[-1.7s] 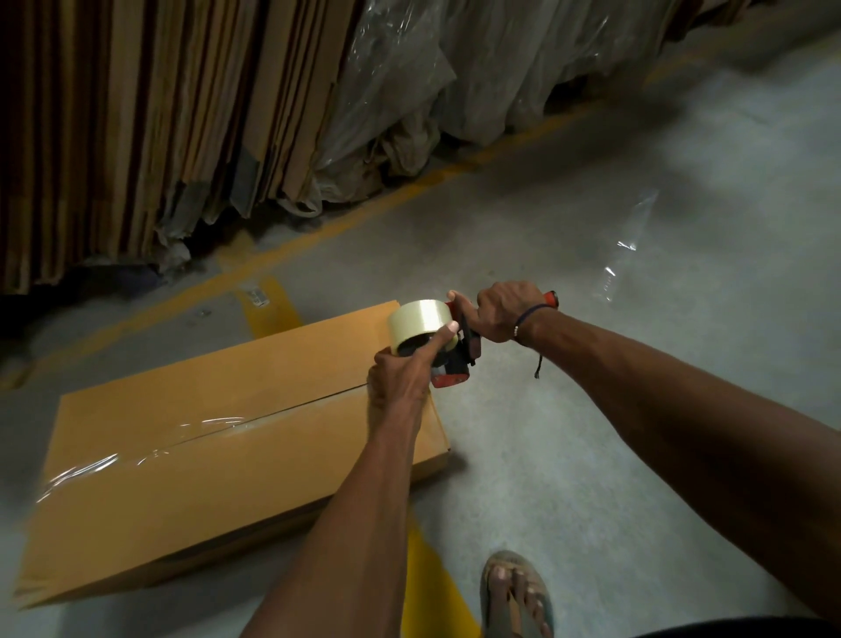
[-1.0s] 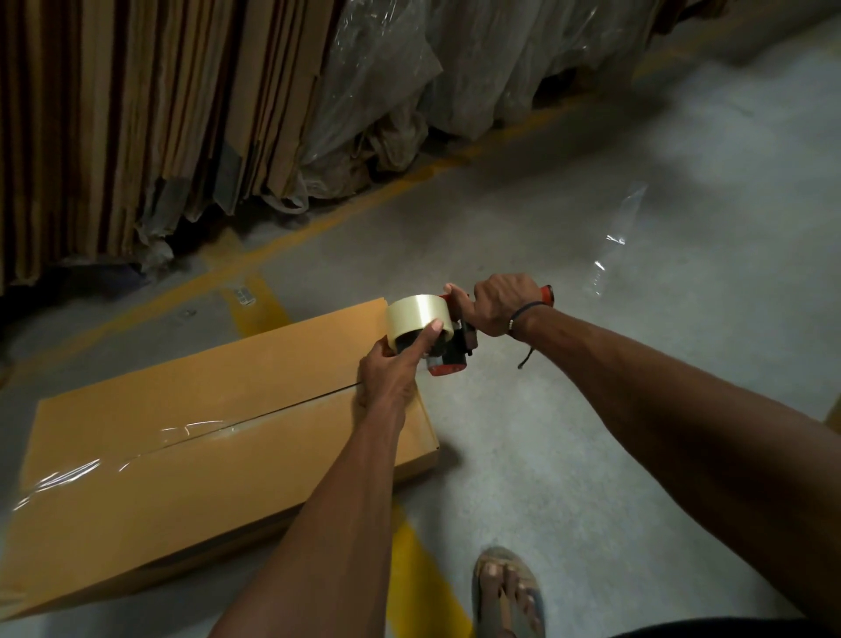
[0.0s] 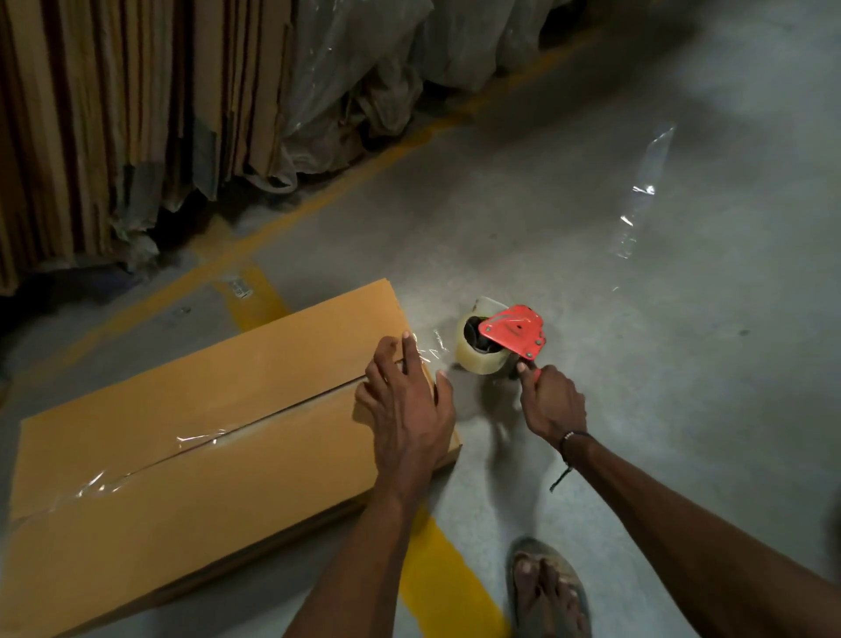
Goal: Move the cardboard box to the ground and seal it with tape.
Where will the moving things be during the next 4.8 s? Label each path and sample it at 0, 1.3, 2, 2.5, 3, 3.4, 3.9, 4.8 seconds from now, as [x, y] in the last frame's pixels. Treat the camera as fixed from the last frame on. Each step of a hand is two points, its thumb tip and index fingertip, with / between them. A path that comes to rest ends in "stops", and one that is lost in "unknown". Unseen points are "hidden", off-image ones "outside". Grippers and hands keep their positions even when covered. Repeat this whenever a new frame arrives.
taped brown cardboard box: [221, 447] [221, 447] [221, 447] [221, 447] [221, 447] [221, 447] [221, 447] [219, 470]
red tape dispenser with tape roll: [503, 339] [507, 369] stops
left hand: [441, 374]/[405, 341] [423, 376]/[402, 339] [423, 374]/[404, 338] [356, 437]/[336, 380] [257, 494]/[228, 430] [148, 544]/[132, 482] [163, 522]/[120, 467] [252, 537]/[147, 576]
right hand: [523, 363]/[539, 386] [415, 337]/[422, 339] [416, 339]/[408, 352] [341, 391]/[349, 355] [263, 459]/[274, 413] [256, 466]/[266, 425] [175, 498]/[174, 438] [313, 369]/[296, 327]

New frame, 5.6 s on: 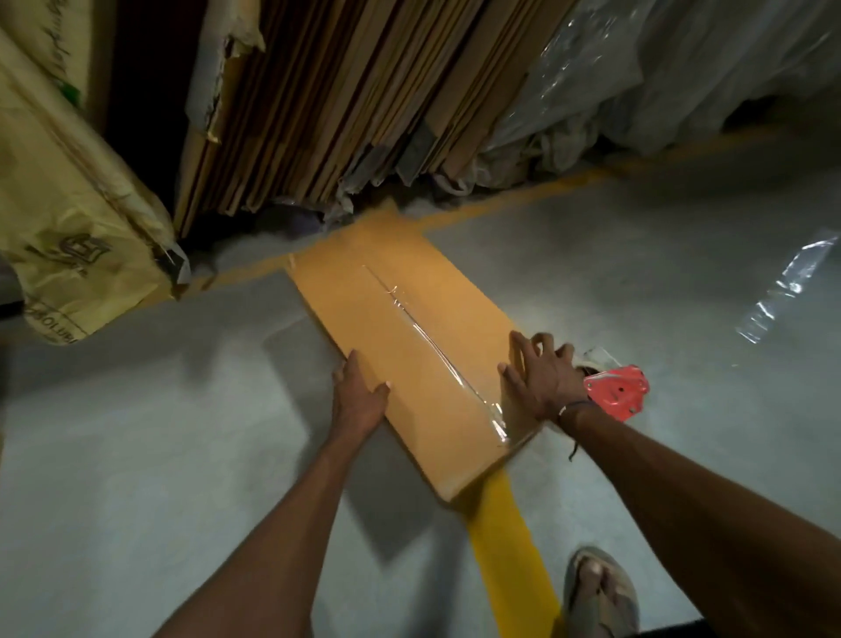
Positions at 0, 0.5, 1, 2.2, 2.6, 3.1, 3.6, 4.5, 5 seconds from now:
taped brown cardboard box: [418, 345] [455, 334] [453, 307] stops
red tape dispenser with tape roll: [612, 392] [612, 392] [612, 392] [612, 333] [543, 377] [506, 521] [535, 492] [483, 470] [534, 373]
left hand: [388, 388]/[351, 355] [435, 418]/[405, 380] [446, 384]/[444, 361] [489, 402]/[486, 390] [423, 458]/[448, 461] [389, 602]/[418, 562] [362, 616]/outside [364, 535]/[377, 520] [331, 446]/[332, 464]
right hand: [503, 366]/[518, 338] [511, 393]/[541, 361] [561, 365]/[572, 351] [671, 330]/[651, 394] [681, 397]/[606, 485] [649, 552]/outside [705, 563]/[578, 625] [595, 492]/[564, 551] [599, 342]/[607, 411]

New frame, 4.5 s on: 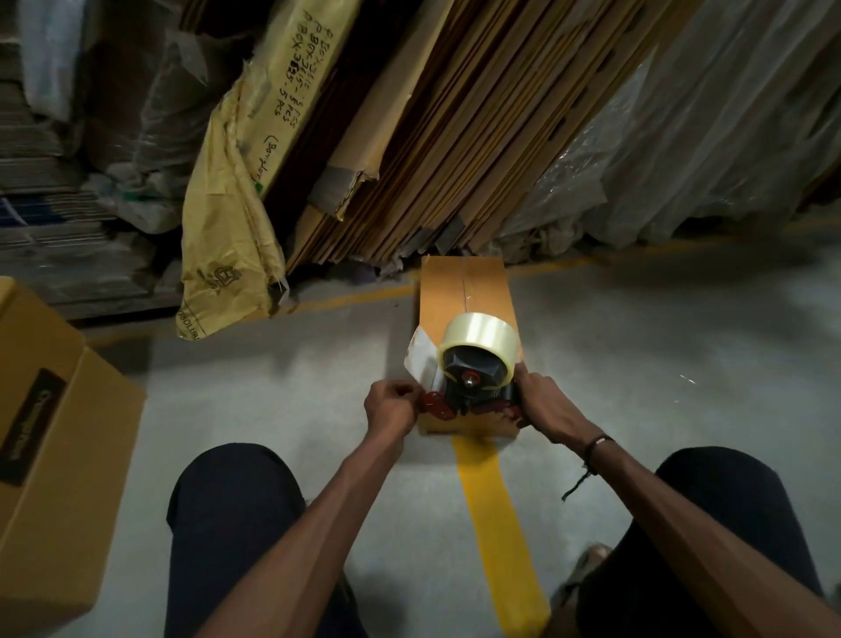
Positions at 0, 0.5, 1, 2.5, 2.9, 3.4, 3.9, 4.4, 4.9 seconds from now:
red tape dispenser with tape roll: [473, 372] [506, 350] [508, 370] [502, 375] [545, 373] [549, 376] [556, 373] stops
left hand: [416, 396]/[423, 389] [393, 381]/[392, 391] [408, 387]/[409, 400] [446, 392]/[461, 390] [465, 396]/[460, 393] [499, 384]/[507, 382] [517, 362]/[514, 386] [557, 352]/[516, 378] [553, 354]/[527, 379]
right hand: [511, 358]/[508, 414] [536, 329]/[544, 371] [535, 353]/[551, 390] [525, 357]/[543, 382] [569, 356]/[585, 382] [572, 358]/[591, 384] [578, 357]/[592, 383] [584, 363]/[605, 390] [580, 361]/[600, 384]

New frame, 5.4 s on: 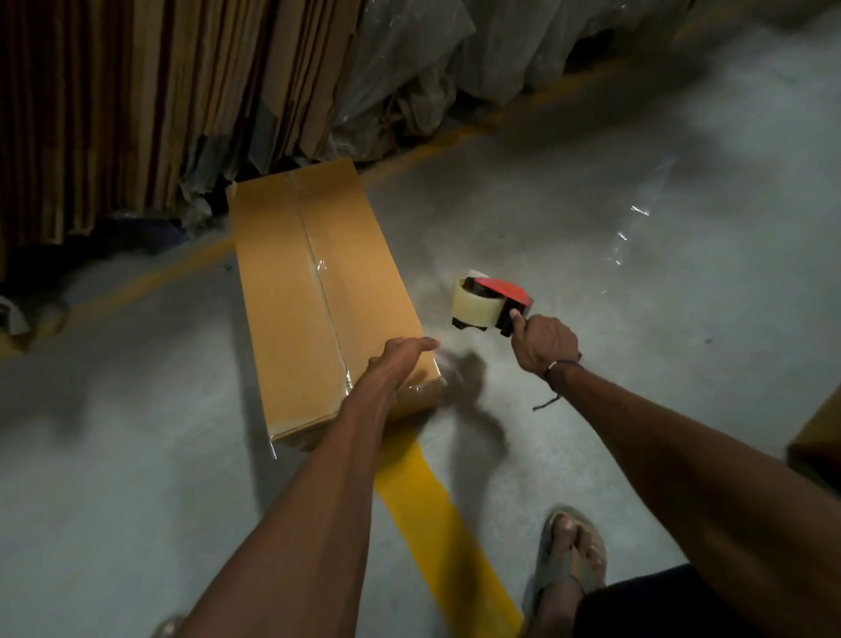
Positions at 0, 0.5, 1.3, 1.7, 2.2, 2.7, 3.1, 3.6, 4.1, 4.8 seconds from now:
red tape dispenser with tape roll: [490, 304] [491, 361] [492, 388] stops
left hand: [443, 339]/[414, 347] [409, 377]/[410, 342] [385, 400]/[376, 366] [378, 404]/[368, 364] [353, 379]/[357, 369] [366, 414]/[355, 390] [328, 427]/[343, 383] [284, 444]/[294, 394] [271, 439]/[281, 405] [315, 422]/[258, 399]
right hand: [516, 312]/[531, 336] [509, 403]/[518, 403] [473, 360]/[470, 374] [434, 362]/[434, 374] [410, 343]/[410, 344] [380, 399]/[376, 378] [418, 389]/[392, 371] [425, 378]/[400, 382] [434, 378]/[398, 380] [377, 401]/[392, 367]

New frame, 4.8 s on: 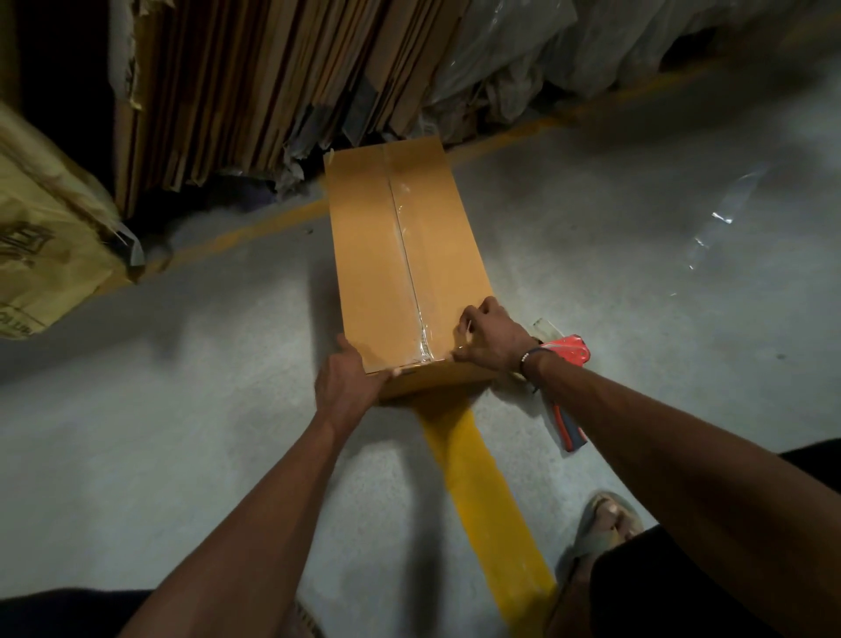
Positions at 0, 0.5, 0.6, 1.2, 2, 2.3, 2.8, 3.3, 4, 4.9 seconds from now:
taped brown cardboard box: [407, 260] [407, 260] [407, 260] [407, 260] [407, 260] [407, 260] [402, 327] [400, 347] [381, 376] [372, 382]
left hand: [393, 369]/[346, 342] [406, 358]/[345, 355] [392, 358]/[348, 359] [401, 354]/[344, 357] [367, 359]/[350, 364] [356, 364]/[346, 361] [354, 456]/[354, 465] [316, 382]/[305, 408] [355, 423]/[339, 442] [264, 395]/[214, 363]
right hand: [450, 359]/[466, 332] [455, 341]/[498, 336] [466, 339]/[498, 339] [475, 333]/[497, 341] [494, 327]/[497, 345] [505, 331]/[504, 357] [515, 399]/[517, 420] [458, 360]/[493, 332] [379, 340]/[401, 299] [366, 468]/[347, 374]

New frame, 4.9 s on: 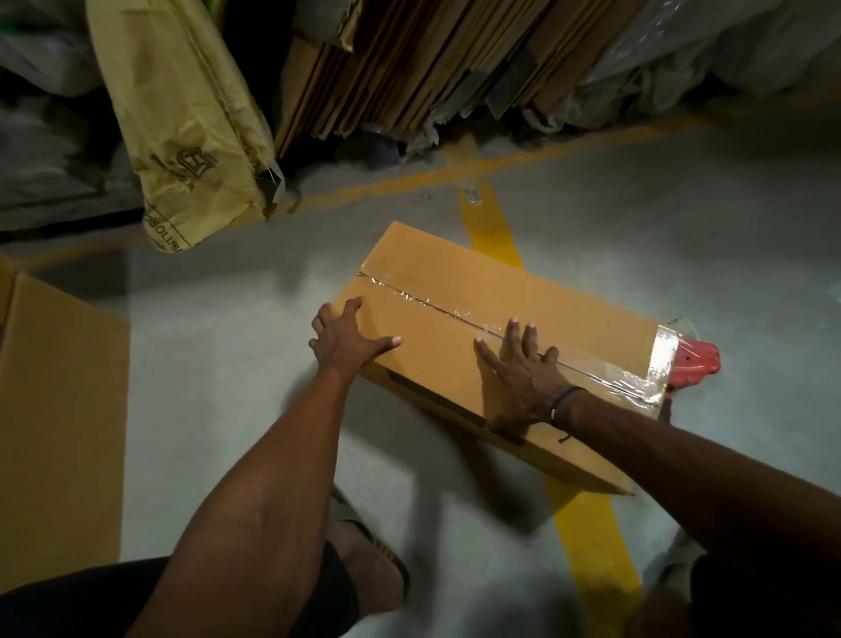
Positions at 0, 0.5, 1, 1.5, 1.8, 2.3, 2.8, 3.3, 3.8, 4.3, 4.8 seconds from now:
taped brown cardboard box: [497, 349] [487, 320] [538, 347] [564, 337] [542, 296] [524, 287] [522, 294] stops
red tape dispenser with tape roll: [692, 362] [692, 362] [692, 362] [692, 362] [692, 362] [692, 362] [692, 362] [682, 354] [727, 323] [752, 270] [840, 366]
left hand: [401, 338]/[357, 301] [423, 416]/[375, 399] [525, 485]/[466, 471] [500, 444]/[486, 425] [512, 432]/[495, 389] [567, 394]/[560, 382] [569, 422]/[563, 368] [583, 414]/[568, 365] [595, 415]/[566, 371] [544, 312]/[530, 321] [577, 344]/[594, 398]
right hand: [487, 427]/[481, 335] [557, 377]/[520, 335] [543, 449]/[605, 435] [578, 490]/[588, 459] [622, 413]/[628, 396] [637, 397]/[632, 381] [663, 397]/[664, 406] [628, 383]/[634, 391] [712, 344]/[684, 363] [775, 291]/[704, 345] outside/[825, 486]

